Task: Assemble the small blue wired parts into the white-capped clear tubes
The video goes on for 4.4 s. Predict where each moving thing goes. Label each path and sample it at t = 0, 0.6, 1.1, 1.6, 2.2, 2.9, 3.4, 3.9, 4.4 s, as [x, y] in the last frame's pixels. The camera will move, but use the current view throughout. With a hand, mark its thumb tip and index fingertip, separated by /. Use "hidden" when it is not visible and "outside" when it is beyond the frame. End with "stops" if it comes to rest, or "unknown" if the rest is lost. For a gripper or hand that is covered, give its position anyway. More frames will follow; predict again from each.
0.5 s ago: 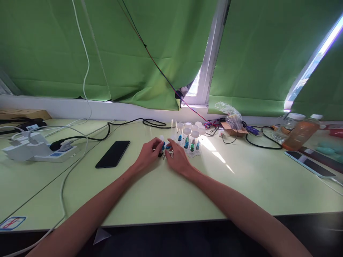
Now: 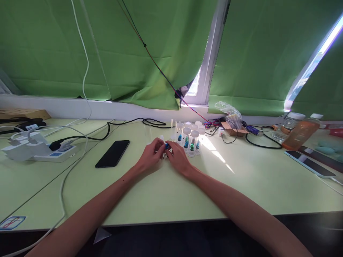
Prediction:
small blue and white wired part: [166, 148] [167, 147] [157, 148] stops
left hand: [166, 145]/[166, 147] [167, 144]/[168, 146] [160, 138]/[157, 139] [162, 140]/[160, 140] [163, 141]/[161, 142] [163, 141]/[161, 143] [164, 141]/[160, 143] [160, 140]/[157, 142] [160, 141]/[158, 142]
right hand: [167, 150]/[163, 143] [166, 149]/[163, 141] [167, 155]/[164, 153] [170, 155]/[166, 153] [172, 155]/[167, 152] [171, 154]/[167, 153] [173, 154]/[168, 150] [171, 155]/[166, 153] [172, 155]/[167, 155]

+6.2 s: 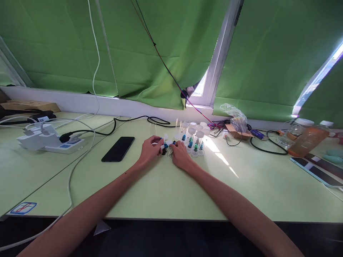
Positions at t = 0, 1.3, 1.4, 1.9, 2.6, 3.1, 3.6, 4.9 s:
small blue and white wired part: [162, 147] [163, 147] [163, 147] [163, 146] [163, 147] [168, 145] [171, 148] [171, 148]
left hand: [167, 139]/[163, 141] [167, 139]/[164, 141] [167, 139]/[164, 141] [167, 139]/[164, 141] [168, 139]/[164, 142] [171, 142]/[171, 145] [172, 145]/[173, 147] [174, 149]/[174, 148]
right hand: [175, 152]/[169, 148] [172, 150]/[167, 149] [170, 150]/[167, 150] [169, 152]/[167, 152] [172, 149]/[170, 151] [175, 143]/[173, 143] [176, 143]/[174, 142] [174, 145]/[171, 143]

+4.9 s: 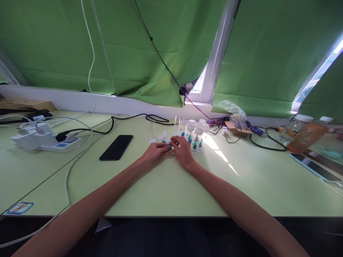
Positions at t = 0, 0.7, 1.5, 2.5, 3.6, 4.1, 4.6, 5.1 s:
left hand: [172, 147]/[172, 146] [172, 146]/[173, 145] [169, 140]/[170, 143] [165, 137]/[165, 142] [165, 137]/[166, 142] [165, 138]/[166, 141] [167, 143]/[166, 143] [171, 146]/[170, 145]
right hand: [172, 142]/[170, 141] [173, 141]/[170, 141] [174, 140]/[170, 140] [173, 148]/[169, 150] [171, 151]/[170, 152] [174, 147]/[172, 149] [175, 143]/[171, 141] [177, 138]/[172, 135]

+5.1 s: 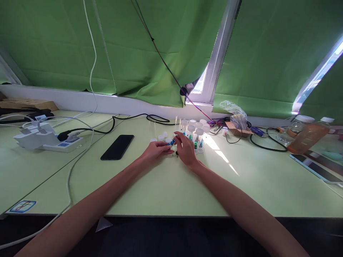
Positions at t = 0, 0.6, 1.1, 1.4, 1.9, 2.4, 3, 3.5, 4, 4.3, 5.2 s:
right hand: [177, 138]/[173, 135] [175, 139]/[172, 136] [173, 140]/[171, 137] [173, 140]/[170, 137] [173, 140]/[169, 136] [173, 139]/[169, 136] [173, 139]/[172, 139] [173, 139]/[176, 145] [172, 141]/[174, 147] [172, 141]/[170, 144] [171, 140]/[169, 143]

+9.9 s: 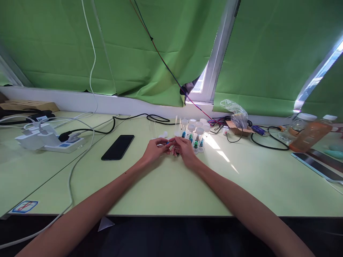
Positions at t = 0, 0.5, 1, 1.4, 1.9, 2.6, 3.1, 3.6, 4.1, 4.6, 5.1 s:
small blue and white wired part: [168, 143] [162, 138] [162, 138] [163, 139] stops
left hand: [174, 145]/[171, 144] [168, 137]/[164, 138] [168, 138]/[163, 138] [170, 140]/[165, 139] [171, 142]/[166, 140] [170, 141]/[165, 140] [171, 141]/[165, 140] [170, 141]/[165, 141] [169, 143]/[167, 142] stops
right hand: [175, 137]/[170, 142] [172, 138]/[172, 142] [171, 146]/[168, 147] [172, 141]/[169, 146] [173, 145]/[169, 143] [168, 152]/[167, 149] [170, 148]/[167, 149] [173, 143]/[170, 145] [175, 139]/[169, 137] [173, 140]/[167, 137] [172, 141]/[166, 139]

